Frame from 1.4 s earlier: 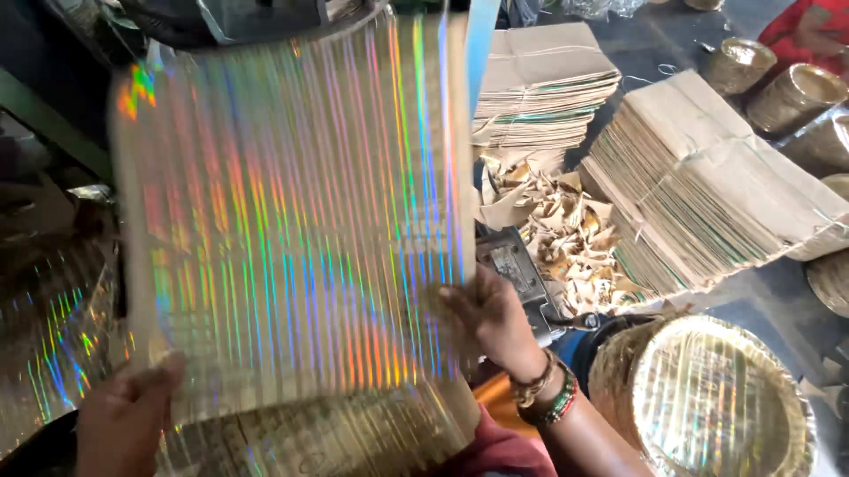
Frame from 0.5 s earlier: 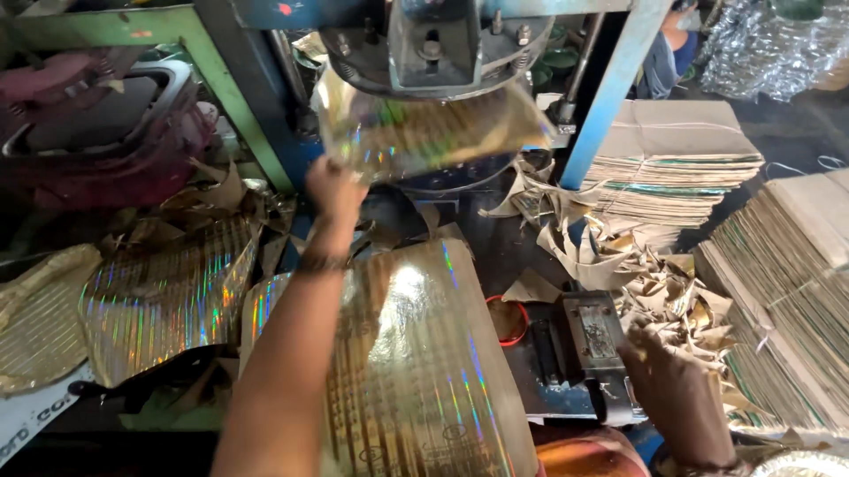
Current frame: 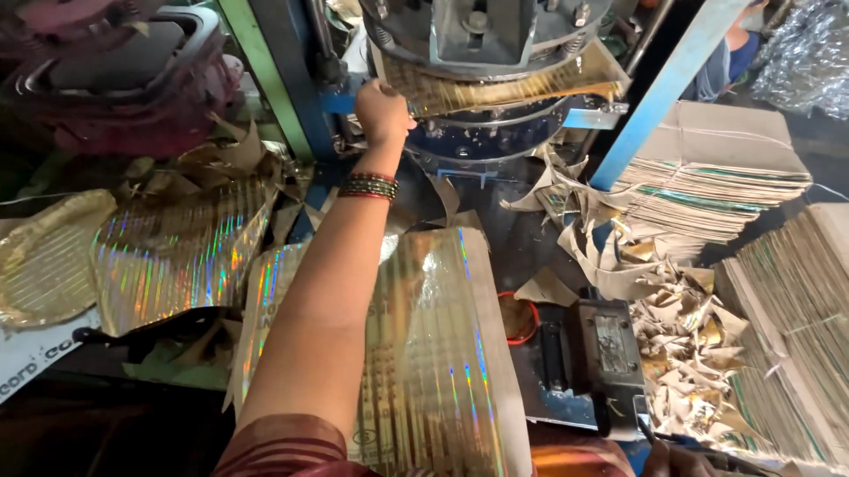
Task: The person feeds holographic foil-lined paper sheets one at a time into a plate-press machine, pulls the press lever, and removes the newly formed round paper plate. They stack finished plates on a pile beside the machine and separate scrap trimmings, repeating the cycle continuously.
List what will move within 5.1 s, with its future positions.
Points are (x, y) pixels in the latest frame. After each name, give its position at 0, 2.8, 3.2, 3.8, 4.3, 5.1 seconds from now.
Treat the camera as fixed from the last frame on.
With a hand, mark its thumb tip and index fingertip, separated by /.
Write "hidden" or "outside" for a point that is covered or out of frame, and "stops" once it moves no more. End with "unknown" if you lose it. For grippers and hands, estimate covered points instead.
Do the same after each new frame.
holographic foil paper sheet: (491, 87) (427, 86) stops
press control lever: (647, 427) (694, 439) stops
right hand: (651, 441)/(651, 445) (534, 391)/(522, 349) (532, 387)/(522, 346) (527, 384)/(520, 345) (527, 381)/(520, 343) (522, 327)/(518, 304)

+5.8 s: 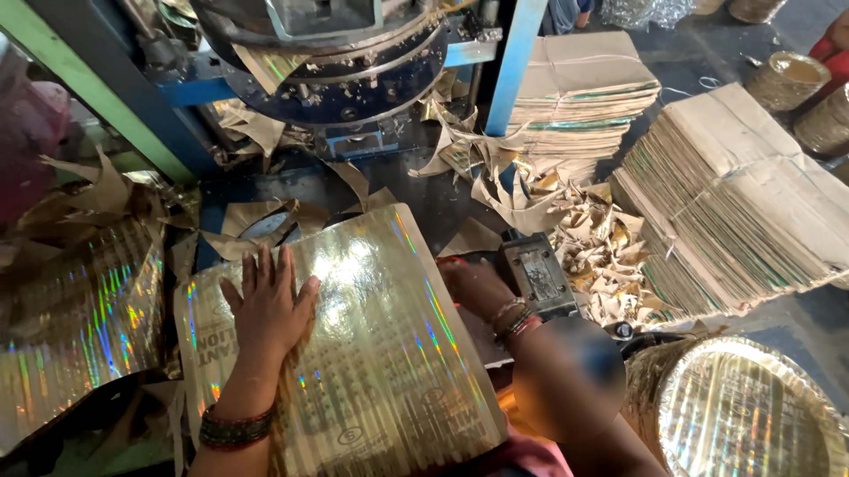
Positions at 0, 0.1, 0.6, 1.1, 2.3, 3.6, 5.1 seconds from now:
holographic foil paper sheet: (342, 351) (342, 351) (346, 350) (356, 351) (353, 348) (364, 333) (352, 351)
left hand: (315, 282)/(284, 247) (312, 281)/(286, 248) (273, 268)/(283, 260) (246, 267)/(279, 275) (262, 275)/(269, 268) (263, 271)/(262, 254) (225, 269)/(210, 244)
right hand: (440, 287)/(433, 264) (436, 259)/(434, 247) (382, 270)/(377, 232) (383, 263)/(377, 219) (355, 292)/(340, 270) (382, 264)/(374, 222) (397, 345)/(384, 292)

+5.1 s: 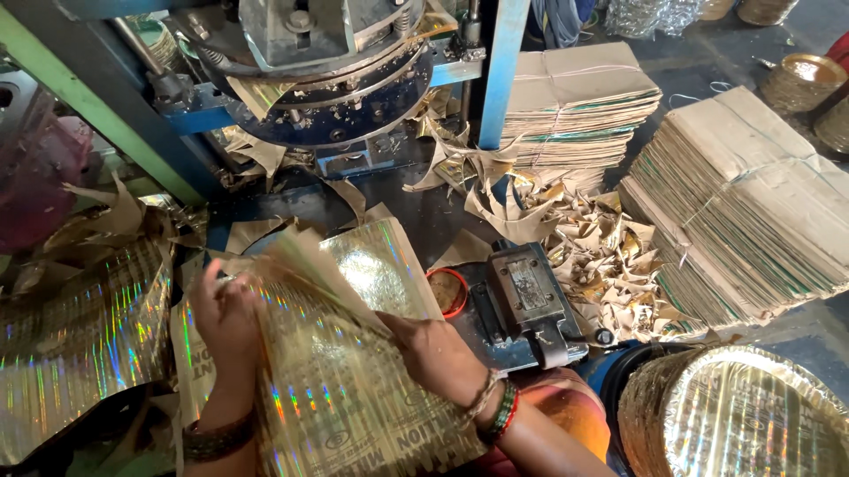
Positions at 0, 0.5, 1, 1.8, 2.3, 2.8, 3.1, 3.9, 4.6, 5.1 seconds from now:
holographic foil paper sheet: (342, 364) (390, 156) (335, 193) (355, 348) (360, 351) (367, 346) (361, 346) (335, 333) (360, 323) (356, 323)
round gold foil paper plate: hidden hidden hidden hidden hidden hidden hidden (329, 71) (338, 82) (375, 75)
press control lever: (592, 338) (592, 338) (592, 338) (598, 341) (591, 322) (586, 312) (600, 326) stops
brown paper scrap trimming: hidden hidden hidden hidden hidden hidden hidden (292, 144) (379, 186) (379, 186)
left hand: (228, 285)/(215, 262) (75, 323)/(85, 328) (126, 335)/(129, 324) (244, 336)/(243, 331) (251, 326)/(225, 333) (237, 322)/(226, 333) (239, 330)/(235, 335) (240, 331)/(237, 340) (255, 329)/(251, 336) (252, 330)/(247, 340)
right hand: (390, 359)/(377, 306) (487, 283)/(479, 267) (454, 294)/(451, 285) (560, 326)/(570, 325) (557, 280)/(560, 285) (559, 277)/(555, 263) (586, 303)/(589, 287) (375, 140)/(377, 145) (379, 103)/(356, 70) (416, 90)/(414, 88)

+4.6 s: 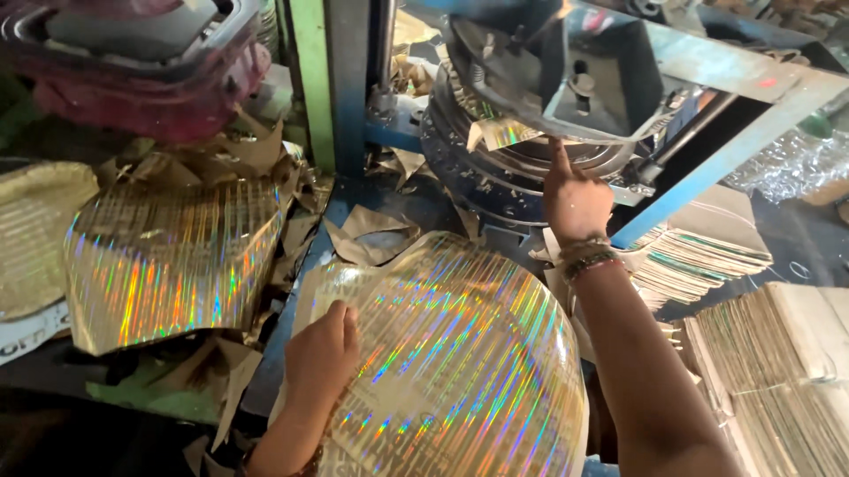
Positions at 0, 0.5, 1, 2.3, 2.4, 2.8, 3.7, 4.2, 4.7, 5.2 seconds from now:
holographic foil paper sheet: (451, 358) (446, 358) (445, 442) (263, 174) (254, 162) (440, 389) (524, 403) (564, 198) (581, 147) (549, 143)
round gold foil paper plate: (531, 135) (566, 145) (455, 322) (490, 436) stops
brown paper scrap trimming: (494, 133) (494, 133) (473, 168) (439, 343) stops
right hand: (559, 170)/(557, 134) (596, 174)/(592, 171) (488, 240)/(486, 236) outside/(515, 430) outside/(551, 411) (638, 416)/(590, 386) (588, 420)/(578, 397) (669, 447)/(675, 436) outside outside

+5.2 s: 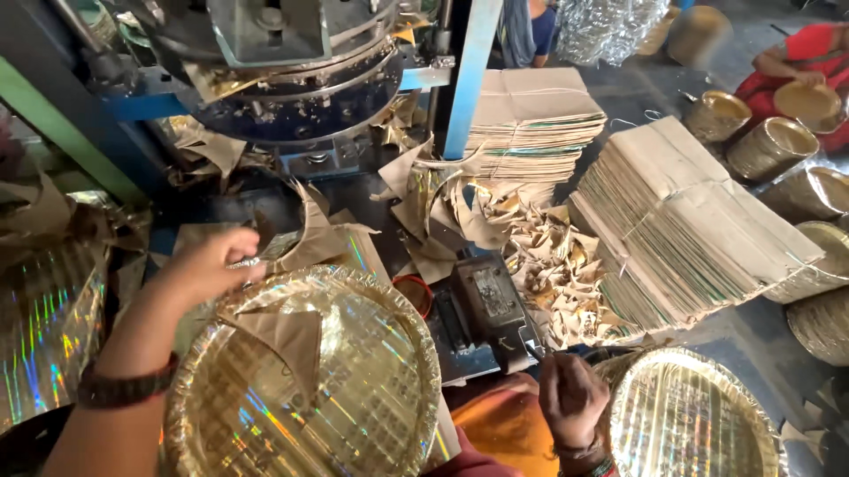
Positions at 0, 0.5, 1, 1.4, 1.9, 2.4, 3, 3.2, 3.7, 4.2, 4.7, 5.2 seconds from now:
round gold foil paper plate: (305, 384) (311, 405) (362, 404) (426, 354) (439, 328) (711, 380) (685, 468) (677, 455) (684, 443) (688, 424) (704, 433) (646, 433)
brown paper scrap trimming: (289, 325) (306, 311) (386, 204) (280, 147) (458, 272) (424, 102) (399, 195) stops
left hand: (261, 261)/(258, 235) (285, 287)/(284, 244) (365, 245)/(362, 198) (253, 190)/(246, 168) (447, 260)/(427, 232) (438, 116)/(425, 98) (486, 273)/(495, 231) (501, 296)/(517, 256) (460, 332)/(480, 283) (339, 365)/(344, 311) (270, 385)/(261, 338) (242, 325)/(209, 288)
right hand: (548, 352)/(550, 363) (420, 353)/(427, 289) (451, 343)/(450, 314) (518, 332)/(521, 313) (529, 351)/(537, 328) (760, 454)/(779, 445) outside outside outside outside outside (473, 323)/(464, 290)

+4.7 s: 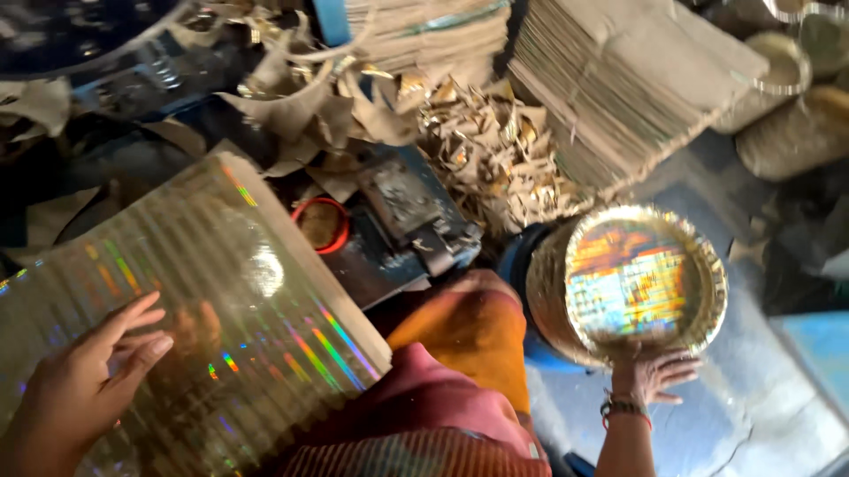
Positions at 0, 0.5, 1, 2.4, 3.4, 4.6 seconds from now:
holographic foil paper sheet: (199, 338) (199, 338) (230, 356) (185, 371) (181, 375) (181, 280)
round gold foil paper plate: (643, 285) (557, 300) (557, 300) hidden hidden hidden
left hand: (166, 340)/(146, 295) (130, 286)/(74, 254) (70, 300)/(40, 275) (41, 326)/outside (44, 317)/(66, 310) outside
right hand: (639, 333)/(694, 346) (362, 229)/(340, 194) (323, 242)/(316, 229) (204, 254)/(169, 215) (193, 256)/(159, 207) (293, 294)/(279, 271)

